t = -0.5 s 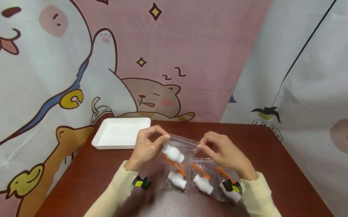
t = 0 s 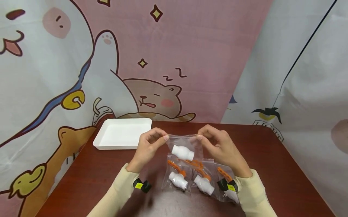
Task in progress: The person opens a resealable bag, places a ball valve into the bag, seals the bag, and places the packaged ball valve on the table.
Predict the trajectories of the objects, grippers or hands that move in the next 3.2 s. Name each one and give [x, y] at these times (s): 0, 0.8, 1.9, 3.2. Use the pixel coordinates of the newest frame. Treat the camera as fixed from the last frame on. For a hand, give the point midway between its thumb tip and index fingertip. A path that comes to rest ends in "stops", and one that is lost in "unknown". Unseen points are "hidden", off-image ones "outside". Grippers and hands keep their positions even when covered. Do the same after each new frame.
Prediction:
clear resealable bag with white ball valve and orange handle: [183, 154] [184, 156] [161, 152] [147, 170]
left hand: [171, 138] [183, 148] [158, 146] [150, 161]
right hand: [201, 140] [201, 137] [207, 138] [247, 140]

